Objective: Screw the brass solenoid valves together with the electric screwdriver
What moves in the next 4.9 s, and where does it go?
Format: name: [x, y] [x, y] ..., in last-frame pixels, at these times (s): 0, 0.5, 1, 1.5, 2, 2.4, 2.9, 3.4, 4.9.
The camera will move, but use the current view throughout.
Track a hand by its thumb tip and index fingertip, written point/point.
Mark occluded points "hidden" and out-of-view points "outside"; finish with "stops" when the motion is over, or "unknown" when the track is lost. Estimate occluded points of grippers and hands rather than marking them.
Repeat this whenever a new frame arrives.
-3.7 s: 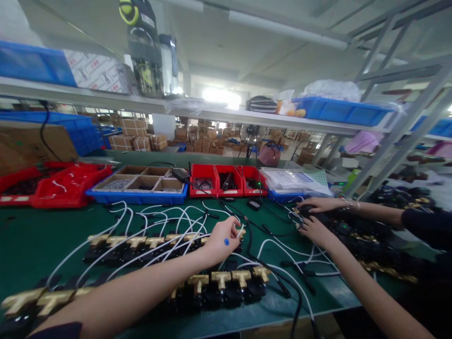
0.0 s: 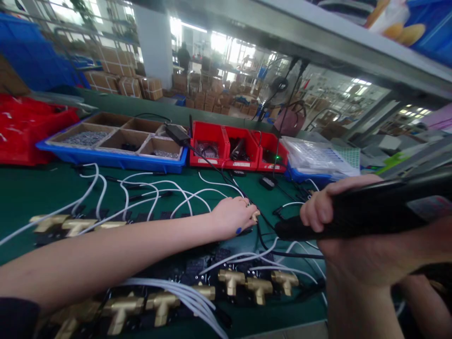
black electric screwdriver: [374, 209] [330, 197] [326, 193] [326, 195] [320, 194] [312, 190] [309, 193] stops
left hand: [255, 223]/[255, 212] [256, 218]/[263, 213] [256, 218]/[260, 220] stops

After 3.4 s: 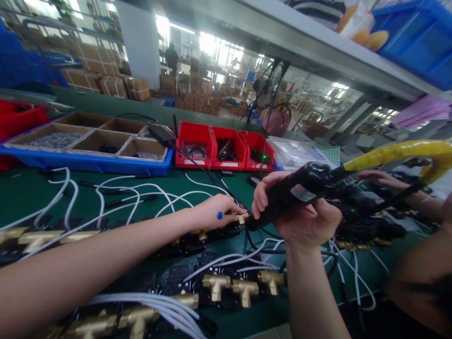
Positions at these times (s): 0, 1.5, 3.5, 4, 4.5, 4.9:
black electric screwdriver: [291, 193] [296, 192] hidden hidden [295, 203] [278, 185]

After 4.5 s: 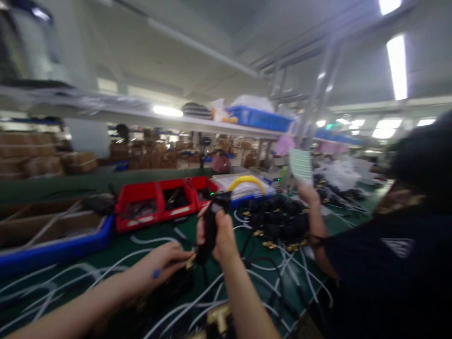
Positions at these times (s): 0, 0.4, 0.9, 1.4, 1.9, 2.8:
black electric screwdriver: [210, 229] [186, 220] [181, 225] [166, 234] [153, 241] [172, 236]
right hand: [214, 208]/[198, 218] [182, 210]/[184, 219] [180, 218]/[179, 232] [163, 210]/[167, 237] [148, 230]/[158, 248] [176, 227]/[167, 246]

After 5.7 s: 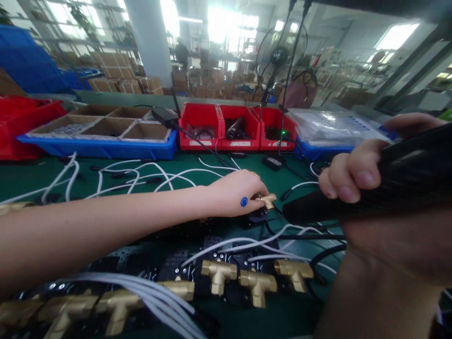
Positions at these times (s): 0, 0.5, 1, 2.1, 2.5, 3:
black electric screwdriver: hidden [365, 155] hidden [311, 141] [327, 147] [337, 135]
brass solenoid valve: [267, 202] [265, 197] [262, 197] [257, 197] stops
left hand: [266, 203]/[267, 203] [265, 197]/[258, 201] [261, 197]/[256, 202] [255, 197]/[255, 200] [256, 196]/[251, 202] [256, 196]/[255, 201]

